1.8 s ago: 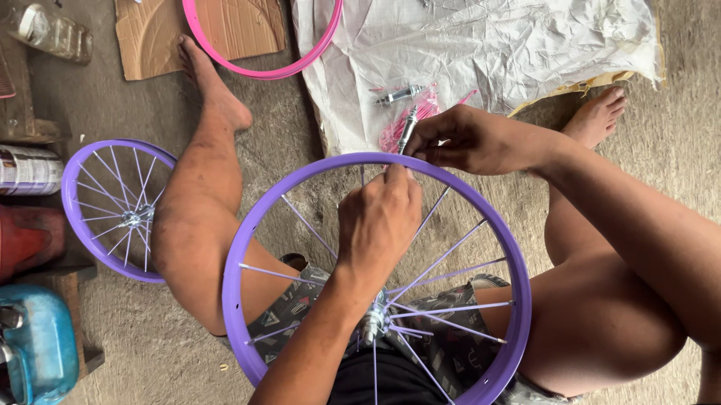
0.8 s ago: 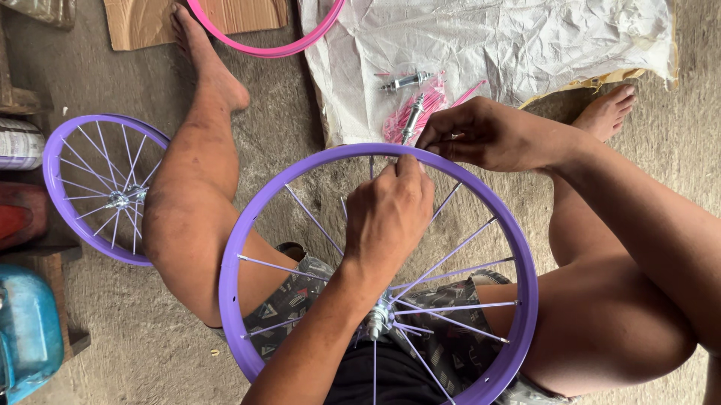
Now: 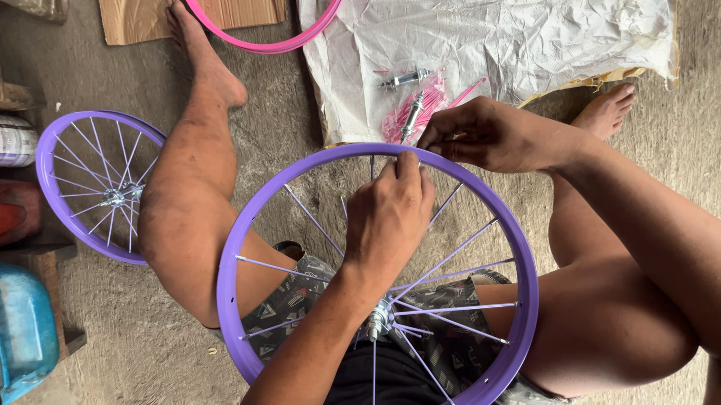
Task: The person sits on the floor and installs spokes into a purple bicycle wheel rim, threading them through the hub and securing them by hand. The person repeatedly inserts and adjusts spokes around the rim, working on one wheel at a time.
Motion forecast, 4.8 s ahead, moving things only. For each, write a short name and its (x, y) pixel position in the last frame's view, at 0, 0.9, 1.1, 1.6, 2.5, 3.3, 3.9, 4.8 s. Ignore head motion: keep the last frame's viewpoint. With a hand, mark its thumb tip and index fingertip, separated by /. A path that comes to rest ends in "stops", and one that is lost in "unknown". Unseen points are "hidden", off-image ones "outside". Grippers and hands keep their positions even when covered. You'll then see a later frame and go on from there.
purple bicycle wheel with spokes: (377, 296) (378, 296) (377, 296) (377, 295) (377, 295) (382, 296) (396, 290) (410, 293)
left hand: (426, 169)/(412, 164) (428, 171)/(410, 165) (424, 172)/(411, 167) (431, 175)/(411, 165) (426, 171)/(412, 165) (385, 183)/(379, 172) (393, 274)/(397, 266) (406, 264)/(415, 258)
right hand: (437, 158)/(417, 155) (437, 158)/(418, 155) (437, 159)/(418, 154) (437, 157)/(417, 156) (438, 161)/(418, 156) (455, 156)/(434, 155) (487, 152)/(468, 146) (464, 140)/(484, 125)

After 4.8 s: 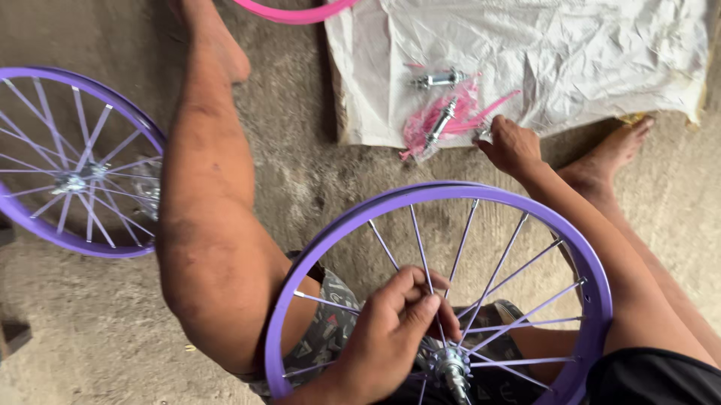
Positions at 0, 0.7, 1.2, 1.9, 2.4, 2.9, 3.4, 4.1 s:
purple bicycle wheel with spokes: (439, 332) (436, 334) (431, 331) (433, 319) (436, 313) (439, 323) stops
left hand: (436, 300)/(444, 293) (435, 298)/(436, 290) (440, 305)/(436, 294) (437, 272)/(442, 242) (436, 254)/(427, 194) (441, 265)/(431, 202) (439, 265)/(428, 204) (435, 265)/(426, 209)
right hand: (472, 141)/(494, 128) (487, 113)/(496, 105) (529, 67)/(523, 65) (456, 131)/(436, 119) (433, 152)/(421, 148) (437, 167)/(424, 160) (432, 170)/(416, 163) (429, 174)/(414, 169)

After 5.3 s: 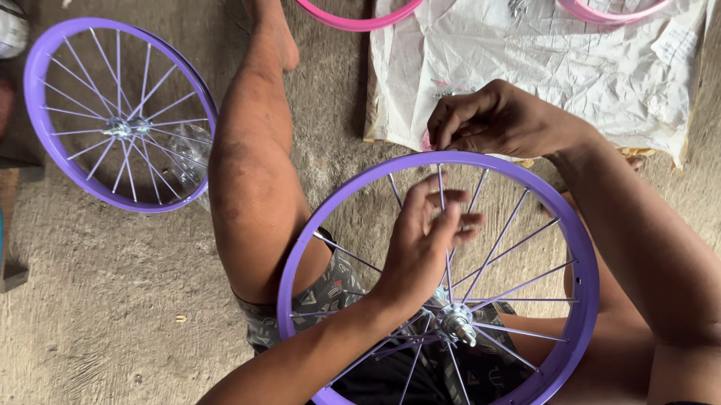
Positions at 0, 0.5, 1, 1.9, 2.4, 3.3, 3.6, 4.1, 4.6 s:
left hand: (452, 206)/(450, 179) (429, 162)/(435, 168) (426, 163)/(440, 171) (428, 165)/(448, 174) stops
right hand: (452, 160)/(439, 153) (443, 156)/(430, 155) (444, 158)/(426, 157) stops

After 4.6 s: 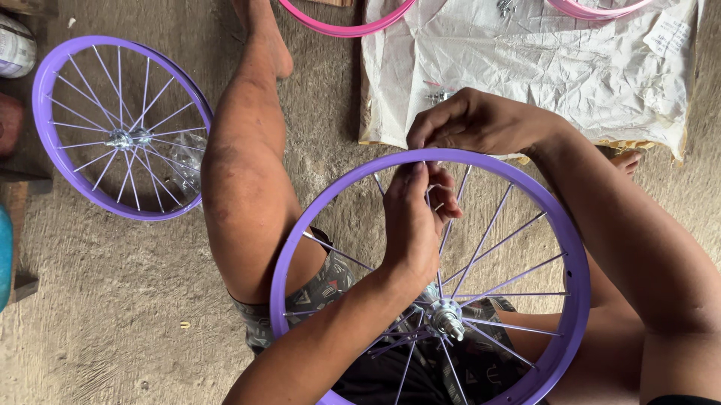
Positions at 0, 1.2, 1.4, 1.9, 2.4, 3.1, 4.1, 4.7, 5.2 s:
purple bicycle wheel with spokes: (429, 296) (430, 294) (430, 293) (435, 300) (442, 301) (414, 317) (436, 312) (427, 303) (423, 300)
left hand: (419, 162)/(437, 169) (423, 172)/(447, 171) (425, 221)/(420, 185) (419, 311)/(418, 291) (432, 297)/(425, 283) (435, 303)/(439, 309) (456, 300)/(459, 297) (442, 228)/(456, 220) (438, 193)/(454, 184)
right hand: (433, 155)/(415, 159) (408, 162)/(391, 150) (415, 160)/(401, 156) (426, 156)/(411, 156) (455, 157)/(432, 153) (525, 162)/(503, 168) (491, 156)/(499, 152) (461, 153)/(446, 145) (451, 156)/(435, 151)

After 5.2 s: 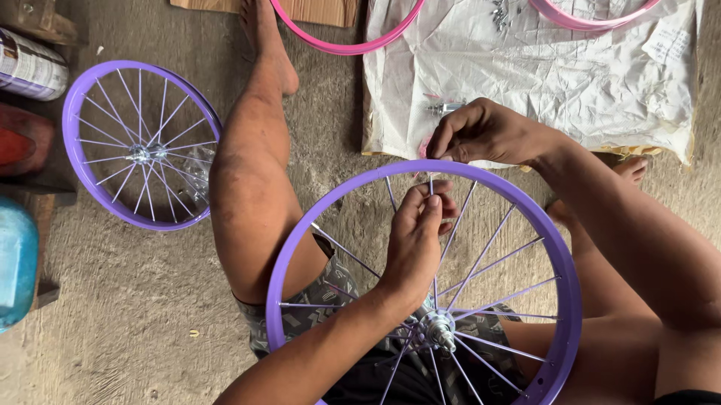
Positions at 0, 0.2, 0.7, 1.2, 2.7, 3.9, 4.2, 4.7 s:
left hand: (437, 200)/(453, 191) (445, 198)/(461, 190) (449, 199)/(468, 192) (445, 198)/(466, 192) (451, 196)/(468, 188) (449, 198)/(467, 191) (454, 199)/(472, 193) (448, 193)/(469, 186)
right hand: (449, 163)/(433, 159) (453, 161)/(443, 163) (467, 169)/(455, 165) (453, 166)/(441, 165) (457, 167)/(442, 166) (455, 165)/(442, 163) (462, 173)/(447, 167) (455, 169)/(442, 164)

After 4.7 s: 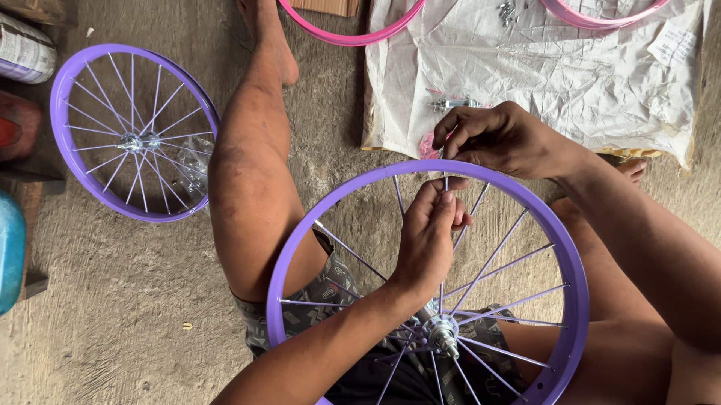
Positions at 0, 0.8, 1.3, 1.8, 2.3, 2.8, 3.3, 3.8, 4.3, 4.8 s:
purple bicycle wheel with spokes: (427, 308) (428, 308) (428, 308) (427, 308) (425, 309) (424, 310) (423, 310) (432, 330) (405, 337) (426, 322)
left hand: (450, 192)/(471, 186) (447, 191)/(464, 187) (439, 172)/(455, 181) (434, 172)/(451, 186) (434, 172)/(451, 187) (431, 173)/(447, 183) (432, 176)/(451, 188) (462, 203)/(481, 222) (443, 212)/(460, 231) (434, 204)/(456, 214)
right hand: (458, 168)/(445, 163) (460, 169)/(444, 166) (460, 166)/(444, 166) (462, 163)/(441, 168) (457, 164)/(441, 168) (459, 164)/(443, 170) (450, 156)/(428, 158) (478, 180)/(453, 176) (464, 203)/(442, 189) (451, 193)/(433, 175)

